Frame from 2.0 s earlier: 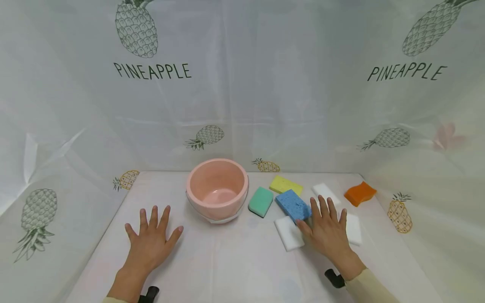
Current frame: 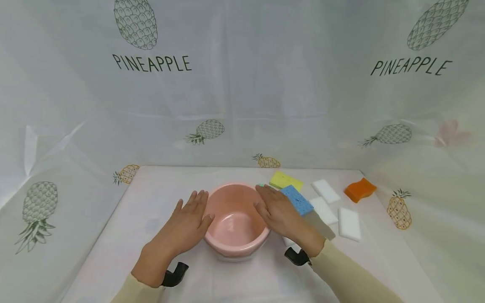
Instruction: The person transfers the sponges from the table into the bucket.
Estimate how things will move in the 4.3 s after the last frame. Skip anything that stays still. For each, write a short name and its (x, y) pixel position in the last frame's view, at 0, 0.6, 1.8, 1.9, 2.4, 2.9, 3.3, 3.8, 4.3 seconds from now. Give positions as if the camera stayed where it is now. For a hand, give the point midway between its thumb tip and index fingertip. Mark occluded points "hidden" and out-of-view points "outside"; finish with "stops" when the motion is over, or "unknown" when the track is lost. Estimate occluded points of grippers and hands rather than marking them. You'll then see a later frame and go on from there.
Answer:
blue sponge: (297, 200) (297, 200) (291, 200) (291, 200) (292, 200) (293, 200) (294, 194) (268, 183) (236, 208)
right hand: (257, 197) (257, 199) (304, 213) (304, 215) (304, 215) (308, 213) (310, 200) (285, 190) (248, 211)

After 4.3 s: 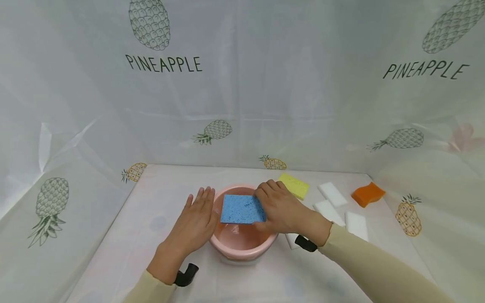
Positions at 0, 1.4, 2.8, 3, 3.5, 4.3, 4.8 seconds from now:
blue sponge: (244, 210) (243, 236) stops
yellow sponge: (294, 186) (294, 186) (290, 184) (290, 185) (291, 184) (295, 178) (294, 174)
right hand: (256, 213) (252, 211) (305, 191) (304, 191) (304, 193) (309, 185) (309, 181)

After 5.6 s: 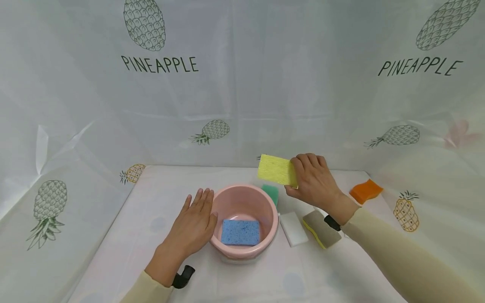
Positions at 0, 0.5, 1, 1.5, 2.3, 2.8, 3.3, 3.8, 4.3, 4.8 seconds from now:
yellow sponge: (278, 171) (259, 185) (243, 204) (237, 213) (239, 229) stops
right hand: (294, 175) (275, 189) (257, 208) (249, 217) (252, 210) (299, 186) (331, 195) (332, 219) (332, 239) (333, 243)

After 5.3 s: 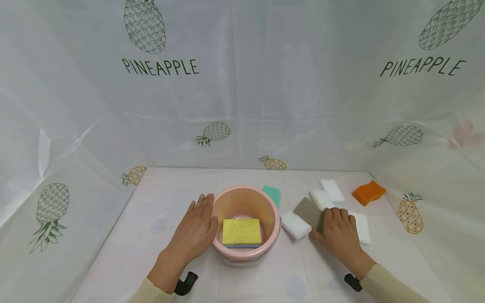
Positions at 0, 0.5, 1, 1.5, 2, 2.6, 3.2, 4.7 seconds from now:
gray and yellow scouring sponge: (312, 215) (312, 199) (308, 194) (285, 182) (247, 199) (237, 215) (240, 224) (241, 224)
right hand: (325, 226) (328, 209) (326, 201) (302, 188) (260, 202) (247, 218) (248, 218) (276, 192)

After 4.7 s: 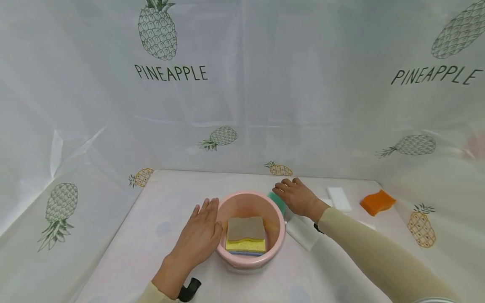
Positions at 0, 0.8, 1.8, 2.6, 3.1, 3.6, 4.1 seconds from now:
green sponge: (277, 200) (279, 203) (297, 190) (297, 178) (262, 194) (248, 211) (245, 214)
right hand: (281, 198) (278, 203) (307, 193) (308, 182) (272, 197) (255, 214) (251, 216)

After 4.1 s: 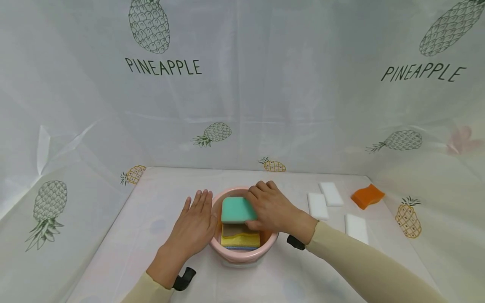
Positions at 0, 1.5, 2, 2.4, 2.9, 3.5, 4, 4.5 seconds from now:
orange sponge: (368, 196) (368, 196) (368, 196) (368, 196) (368, 196) (368, 196) (379, 192) (373, 195)
right hand: (246, 211) (250, 209) (271, 190) (307, 181) (341, 189) (356, 201) (364, 211) (381, 209)

